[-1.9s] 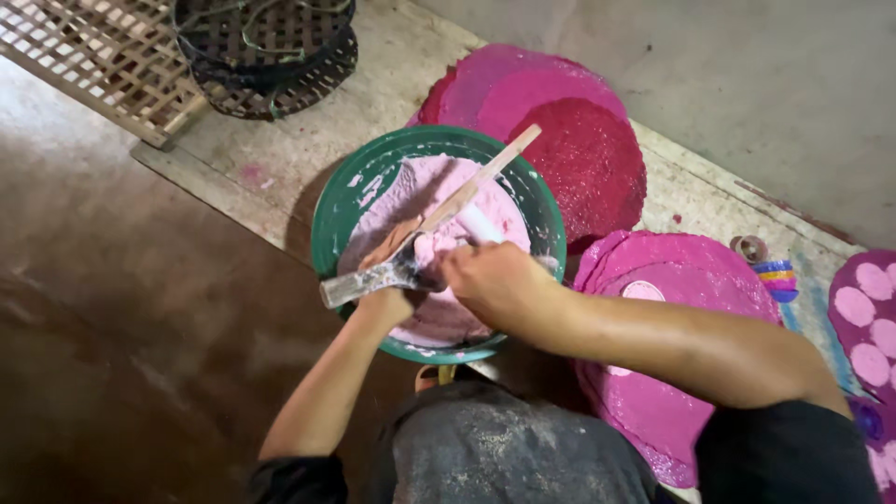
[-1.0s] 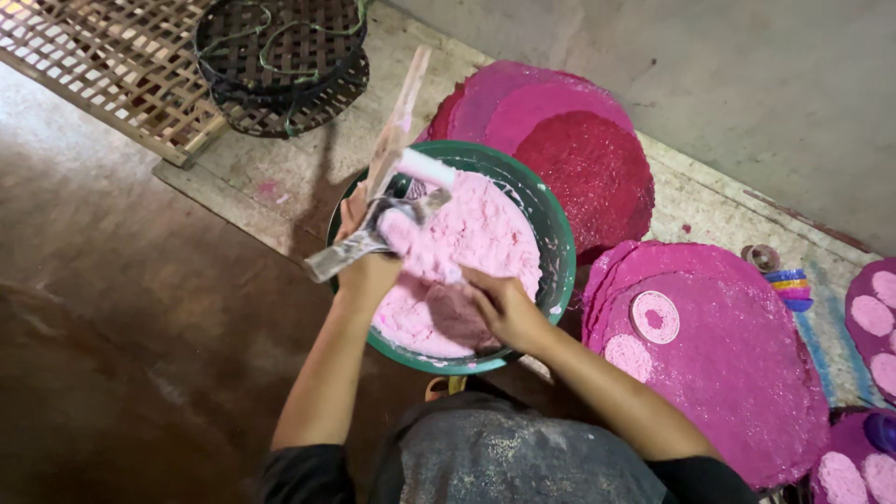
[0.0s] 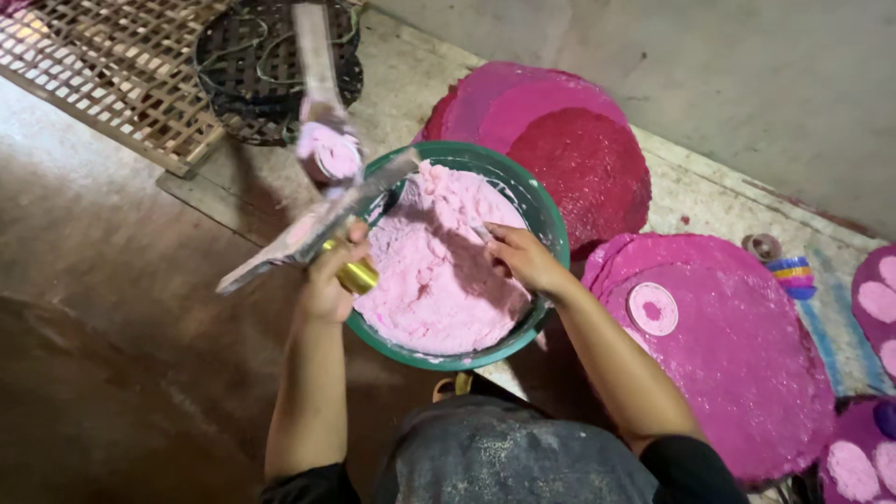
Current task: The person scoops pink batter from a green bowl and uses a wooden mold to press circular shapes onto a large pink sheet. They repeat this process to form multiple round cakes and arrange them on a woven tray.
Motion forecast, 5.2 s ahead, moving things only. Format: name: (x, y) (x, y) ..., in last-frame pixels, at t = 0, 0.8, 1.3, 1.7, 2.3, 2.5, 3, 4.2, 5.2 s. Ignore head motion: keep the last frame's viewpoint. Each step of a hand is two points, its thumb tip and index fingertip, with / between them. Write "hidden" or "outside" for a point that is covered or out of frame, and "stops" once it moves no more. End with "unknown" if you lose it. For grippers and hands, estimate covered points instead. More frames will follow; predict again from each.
wooden dough press: (329, 196) (680, 384) (808, 399) (834, 406) (811, 383) (792, 387) (752, 367) (744, 339) (879, 422)
wooden spatula stick: (476, 228) (457, 220) stops
white ring mold: (652, 308) (652, 308) (652, 308) (652, 308) (661, 351) (662, 350) (707, 338) (689, 348) (807, 292)
stack of round pink mesh sheets: (707, 353) (707, 353) (707, 353) (692, 343) (682, 329) (690, 333) stops
left hand: (357, 247)/(358, 235) (669, 417)/(694, 379) (684, 293)/(687, 240) (615, 289)/(614, 275) (639, 380)/(625, 311) (640, 381)/(626, 314) (688, 244)/(740, 252) (634, 329)/(623, 301) (675, 274)/(632, 213)
right hand: (479, 234)/(471, 213) (706, 424)/(728, 367) (809, 494)/(759, 440) (845, 490)/(784, 439) (834, 460)/(776, 415) (811, 464)/(761, 425) (803, 396)/(734, 423) (807, 392)/(739, 401) outside/(805, 426)

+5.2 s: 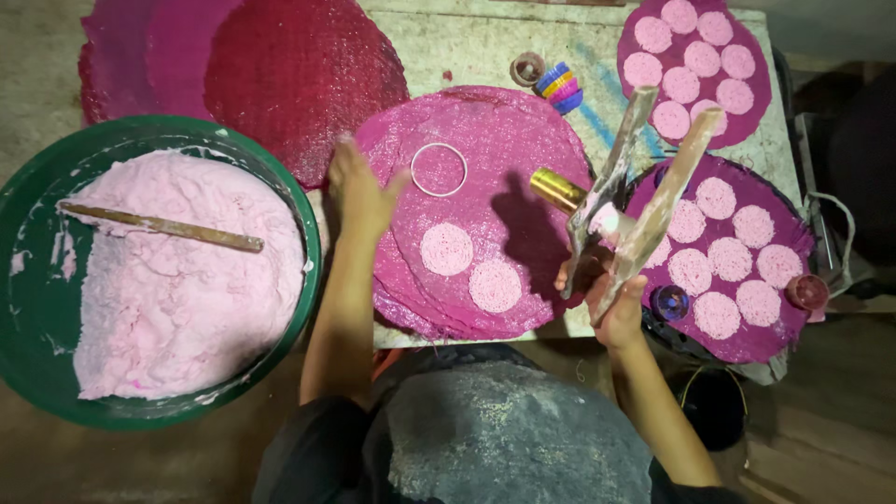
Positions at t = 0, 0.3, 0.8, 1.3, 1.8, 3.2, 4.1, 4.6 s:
wooden dough press: (619, 224) (614, 236) (604, 232) (604, 246) (480, 251) (435, 204) (487, 181) (632, 211)
white ring mold: (438, 169) (438, 169) (438, 169) (430, 216) (431, 228) (431, 228) (431, 228) (443, 172)
left hand: (420, 164)/(342, 119) (372, 203)/(362, 210) (397, 240)/(378, 217) (429, 246)/(429, 241) (334, 162)/(412, 142) (317, 135)/(346, 144) (428, 225)/(408, 148) (453, 212)/(426, 122)
right hand: (649, 282)/(576, 253) (644, 296)/(585, 269) (633, 279)/(590, 268) (629, 294)/(589, 272) (529, 247)/(508, 295) (479, 203)/(501, 236) (519, 211)/(508, 216) (655, 263)/(594, 245)

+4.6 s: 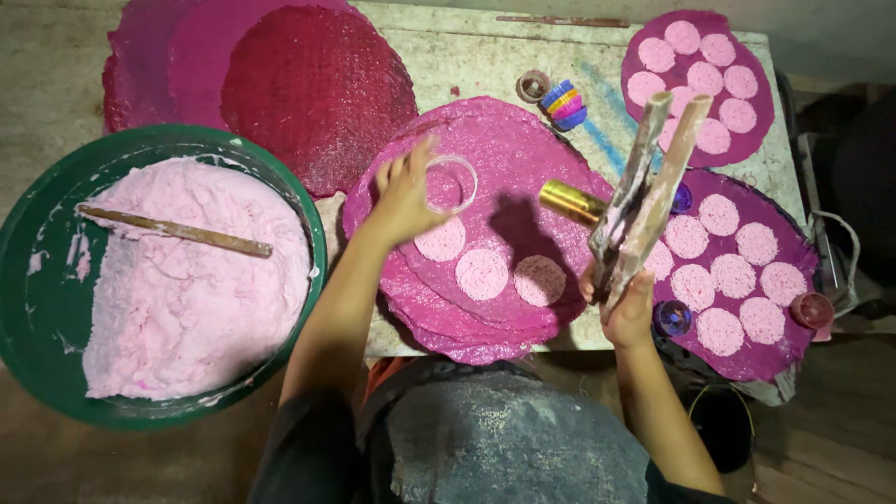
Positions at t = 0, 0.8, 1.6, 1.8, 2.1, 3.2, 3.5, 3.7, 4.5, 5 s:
wooden dough press: (633, 224) (291, 494) outside outside outside outside outside outside outside (113, 300)
wooden spatula stick: (175, 230) (175, 230) (151, 224) (167, 214) (112, 254) (116, 260) (119, 242) (124, 245) (182, 278) (175, 293)
left hand: (457, 222)/(433, 135) (283, 462)/(289, 438) (41, 350)/(32, 346) (19, 348)/outside (7, 350)/(10, 344) (17, 348)/(17, 341) (23, 350)/(17, 346) (17, 351)/(11, 348) outside (165, 316)/(101, 275)
right hand: (656, 276)/(596, 257) (325, 493)/(355, 435) (192, 255)/(174, 217) (201, 217)/(182, 208) (150, 316)/(134, 271) (143, 275)/(118, 262) (120, 262)/(100, 245) (150, 262)/(128, 255) (207, 278)/(171, 276) (162, 314)/(139, 305)

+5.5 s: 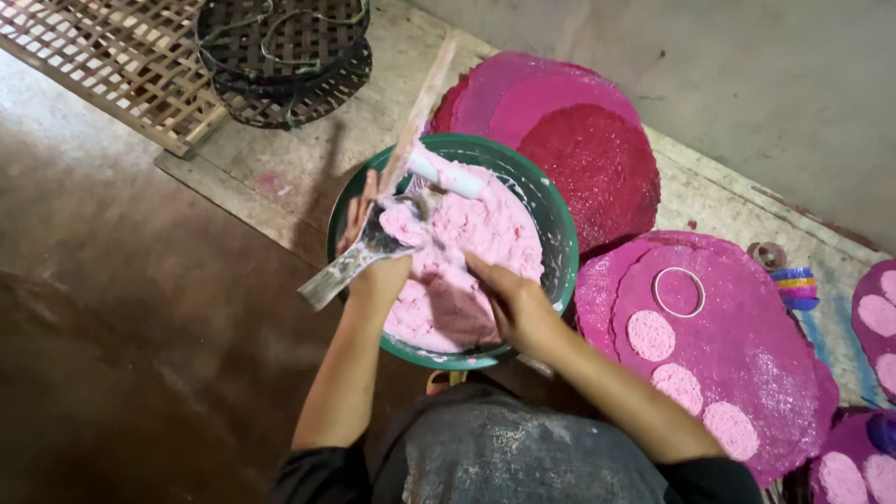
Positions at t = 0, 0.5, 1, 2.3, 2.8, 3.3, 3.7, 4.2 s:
wooden dough press: (392, 207) (385, 195) (423, 247) (744, 412) (763, 415) (862, 482) (851, 454) (848, 462)
wooden spatula stick: (455, 259) (451, 276) (494, 262) (440, 252) stops
white ring mold: (679, 291) (679, 291) (679, 291) (679, 291) (679, 291) (679, 291) (679, 291) (667, 371)
stack of round pink mesh sheets: (704, 353) (704, 353) (704, 353) (704, 353) (724, 355) (701, 358) (727, 342) (746, 338)
left hand: (408, 222)/(385, 184) (405, 216)/(381, 176) (426, 254)/(420, 210) (727, 436)/(736, 401) (733, 401)/(763, 367) (637, 296)/(626, 261) (640, 397)/(635, 316) (652, 404)/(659, 331)
right hand: (489, 291)/(467, 254) (488, 300)/(469, 266) (466, 285)/(458, 270) (815, 467)/(866, 429) outside/(745, 452) outside/(803, 498) outside/(786, 469) outside/(787, 480)

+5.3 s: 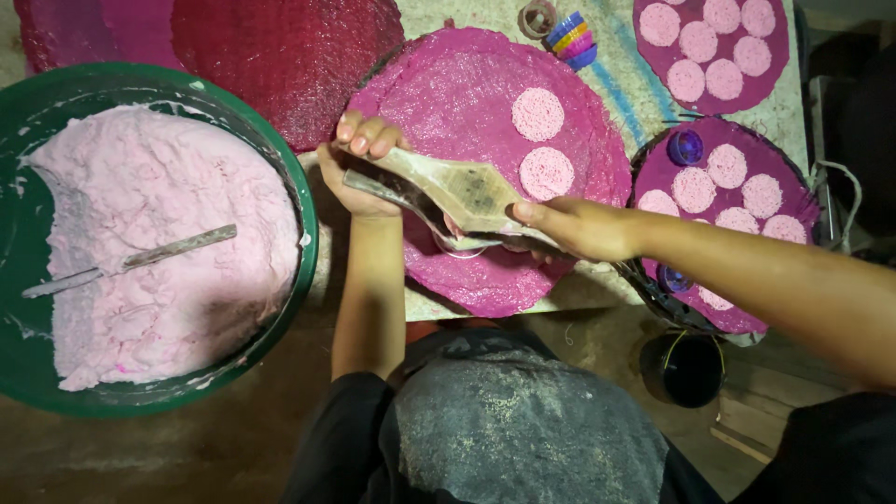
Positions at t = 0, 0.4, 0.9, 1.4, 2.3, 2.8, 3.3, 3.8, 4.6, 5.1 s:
wooden dough press: (462, 199) (489, 184) (466, 197) (479, 183) (652, 194) (643, 190) (606, 187) (476, 208) (449, 170) (430, 182)
white ring mold: (459, 238) (459, 238) (459, 238) (459, 238) (449, 187) (441, 183) (442, 200) (439, 205) (432, 212) (432, 212)
left hand: (320, 153)/(344, 140) (360, 129)/(383, 119) (347, 125)/(367, 121) (359, 108)/(380, 111) (451, 225)/(415, 128) (426, 222)/(426, 211) (426, 229)/(425, 225) (321, 150)/(404, 112) (303, 113)/(346, 127) (277, 115)/(325, 134)
right hand: (521, 206)/(526, 249) (540, 195)/(552, 228) (522, 205)/(523, 245) (529, 198)/(540, 228) (690, 259)/(620, 221) (684, 252)/(612, 212) (651, 249)/(581, 221) (547, 208)/(530, 253) (495, 171)/(523, 192) (478, 180)/(488, 200)

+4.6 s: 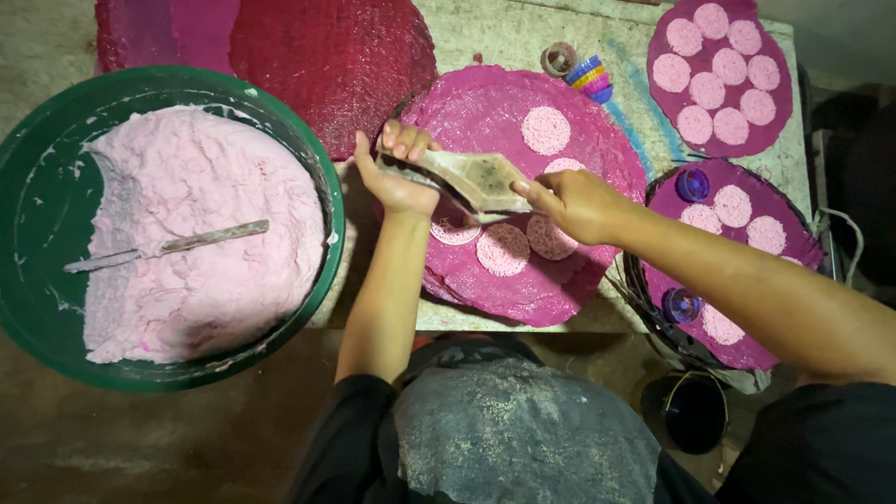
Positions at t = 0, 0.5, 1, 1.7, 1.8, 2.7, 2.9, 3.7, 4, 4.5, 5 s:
wooden dough press: (473, 182) (455, 193) (468, 177) (606, 175) (630, 188) (373, 449) (316, 491) outside outside outside outside
wooden spatula stick: (168, 246) (168, 246) (168, 246) (168, 246) (168, 246) (168, 246) (168, 246) (139, 257) (144, 188) (146, 255) (177, 243)
white ring mold: (454, 221) (454, 221) (454, 221) (455, 218) (458, 216) (450, 148) stops
left hand: (347, 121)/(384, 136) (323, 120)/(365, 141) (345, 105)/(380, 127) (459, 256)/(456, 171) (460, 250)/(450, 164) (375, 444)/(389, 391) (308, 452)/(316, 407) (45, 301)/(60, 310) (39, 304)/(48, 310) (38, 303)/(61, 313) (59, 302)/outside
right hand: (516, 186)/(539, 210) (499, 194)/(506, 215) (509, 178)/(516, 198) (649, 224)/(590, 218) (665, 240)/(605, 228) (430, 442)/(420, 367) (354, 485)/(370, 429) (154, 269)/(142, 251) (156, 200)/(155, 191) (162, 268)/(130, 270) (199, 234)/(195, 239)

